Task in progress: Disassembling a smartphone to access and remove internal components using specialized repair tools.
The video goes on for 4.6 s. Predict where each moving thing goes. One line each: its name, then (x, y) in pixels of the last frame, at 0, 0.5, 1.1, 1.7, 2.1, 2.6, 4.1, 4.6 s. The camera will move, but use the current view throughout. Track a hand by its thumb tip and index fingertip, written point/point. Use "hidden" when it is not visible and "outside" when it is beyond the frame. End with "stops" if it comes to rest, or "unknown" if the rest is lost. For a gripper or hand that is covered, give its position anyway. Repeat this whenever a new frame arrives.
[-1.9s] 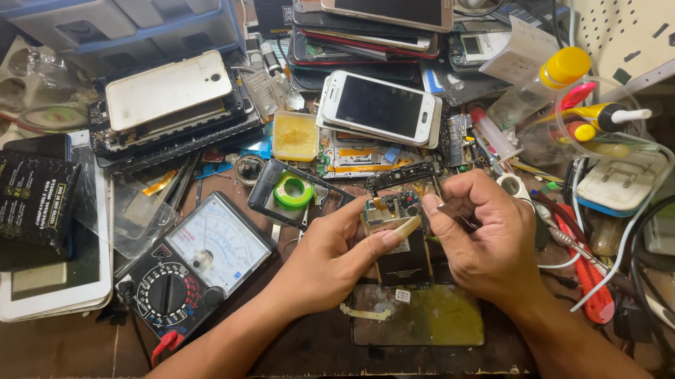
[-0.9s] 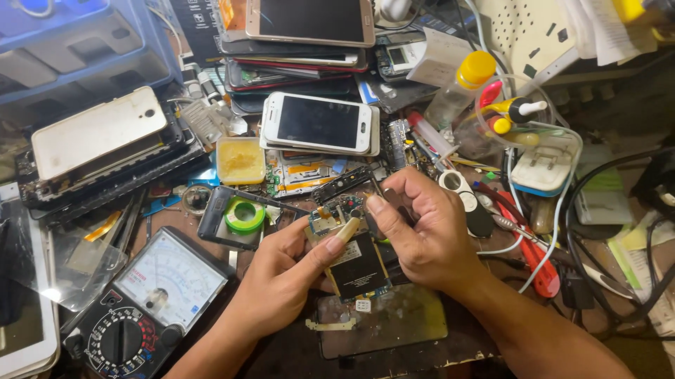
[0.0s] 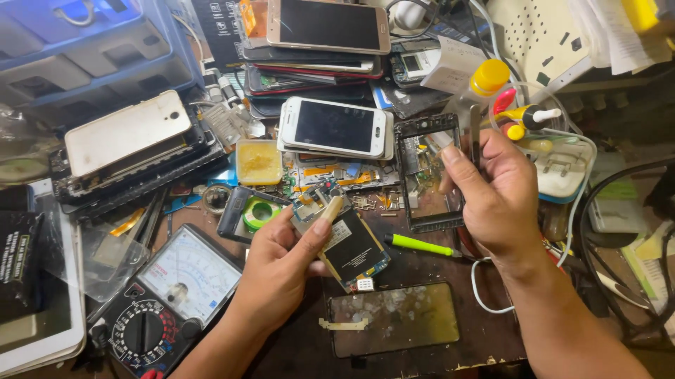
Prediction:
black plastic phone frame: (432, 174) (391, 158) (340, 120) stops
phone circuit board with attached LCD: (340, 238) (357, 243) (345, 237) (336, 211) (338, 193) (363, 184) (373, 187) (370, 185)
metal tweezers: (474, 142) (421, 142) (346, 89) (395, 196) (401, 204) stops
left hand: (325, 222)/(331, 219) (351, 234)/(364, 215) (328, 224)/(345, 207) (289, 203)/(321, 179) (288, 190)/(320, 159) (330, 194)/(355, 166) (345, 204)/(344, 161) (353, 202)/(344, 168)
right hand: (449, 151)/(450, 160) (398, 139)/(408, 141) (335, 97)/(344, 84) (398, 204)/(390, 192) (398, 186)/(395, 181) (364, 220)/(372, 158) (399, 217)/(405, 151) (391, 217)/(400, 145)

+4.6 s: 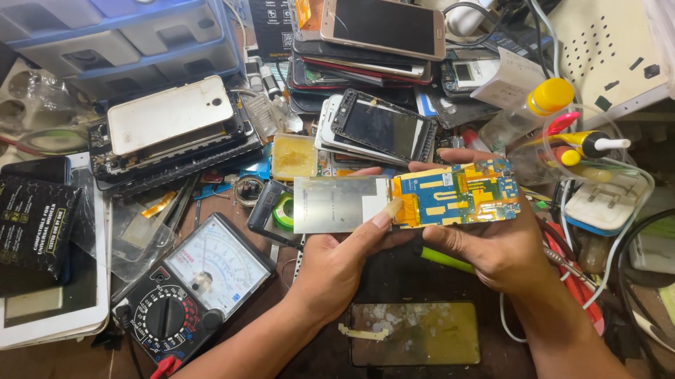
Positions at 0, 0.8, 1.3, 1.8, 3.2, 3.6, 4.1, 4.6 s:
phone circuit board with attached LCD: (406, 198) (376, 203) (348, 198) (339, 192) (368, 206) stops
metal tweezers: (434, 220) (434, 220) (434, 220) (433, 216) (523, 231) (483, 264) stops
left hand: (387, 214)/(378, 175) (378, 206)/(370, 175) (357, 197)/(341, 165) (349, 194)/(331, 162) (368, 206)/(358, 179) stops
right hand: (425, 234)/(442, 159) (439, 229)/(465, 148) (495, 188)/(504, 173) (467, 222)/(474, 202) (458, 224)/(478, 211) (426, 243)/(430, 233) (420, 242)/(422, 239) (422, 239)/(423, 236)

